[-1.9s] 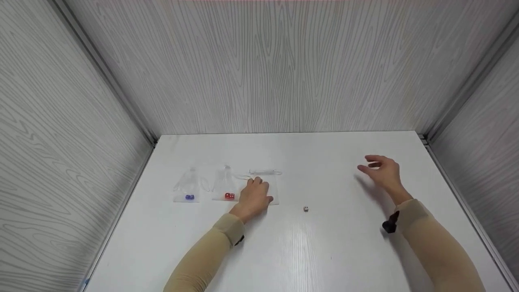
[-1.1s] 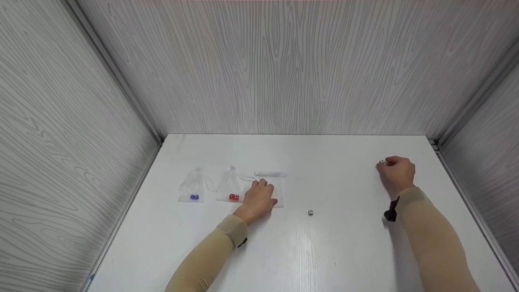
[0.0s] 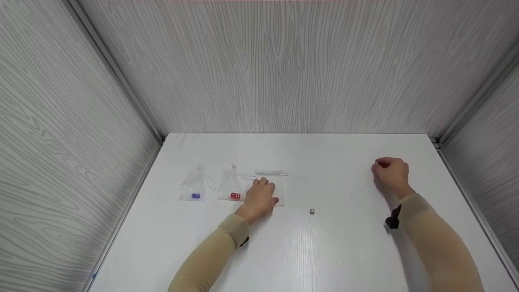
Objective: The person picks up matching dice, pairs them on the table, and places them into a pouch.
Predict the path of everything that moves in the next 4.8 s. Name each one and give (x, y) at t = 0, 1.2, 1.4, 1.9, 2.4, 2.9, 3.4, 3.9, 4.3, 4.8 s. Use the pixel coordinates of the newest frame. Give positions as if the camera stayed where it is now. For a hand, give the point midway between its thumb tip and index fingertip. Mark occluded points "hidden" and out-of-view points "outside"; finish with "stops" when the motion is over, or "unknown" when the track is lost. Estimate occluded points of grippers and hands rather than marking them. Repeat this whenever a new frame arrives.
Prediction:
sheer white drawstring pouch: (272, 187) (272, 187) (272, 187) (272, 187) (276, 190) (283, 189) (295, 189) (297, 187) (301, 185) (306, 191)
left hand: (272, 190) (272, 190) (272, 190) (272, 190) (273, 191) (281, 180) (288, 183) (292, 190) (295, 190) (289, 177)
right hand: (371, 160) (315, 204) (314, 206) (313, 208) (315, 198) (309, 187) (302, 178) (302, 174) (308, 170) (315, 173)

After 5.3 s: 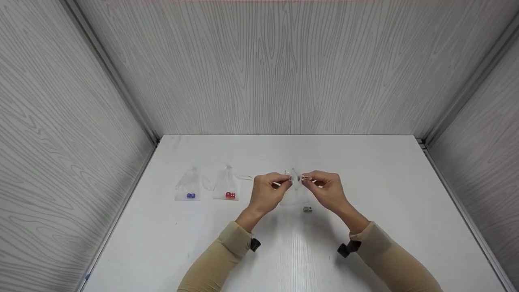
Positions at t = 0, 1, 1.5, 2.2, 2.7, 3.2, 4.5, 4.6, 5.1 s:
small white die: (310, 209) (310, 209) (310, 208) (311, 200) (303, 177) (285, 194) (275, 201) stops
sheer white drawstring pouch: (294, 188) (275, 191) (274, 192) (275, 193) (277, 193) (281, 193) (275, 192) stops
left hand: (289, 176) (269, 179) (268, 180) (268, 181) (272, 181) (273, 182) (267, 180) stops
right hand: (298, 175) (302, 193) (306, 205) (306, 197) (298, 175) (286, 172) (301, 205) (301, 206) (302, 200)

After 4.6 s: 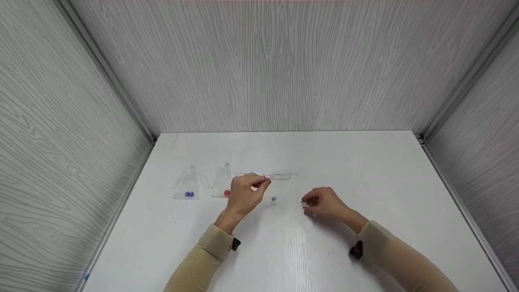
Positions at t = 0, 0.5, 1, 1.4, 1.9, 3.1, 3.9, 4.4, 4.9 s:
small white die: (304, 204) (304, 201) (304, 173) (291, 171) hidden hidden hidden hidden hidden
sheer white drawstring pouch: (274, 189) (275, 189) (275, 190) (279, 189) (279, 192) (288, 188) (291, 191) (282, 192) (272, 193)
left hand: (266, 177) (267, 176) (268, 176) (271, 176) (270, 176) (271, 169) (269, 173) (250, 170) (246, 173)
right hand: (300, 203) (301, 196) (299, 172) (285, 168) (292, 168) (296, 179) (303, 178) (311, 182) (294, 184)

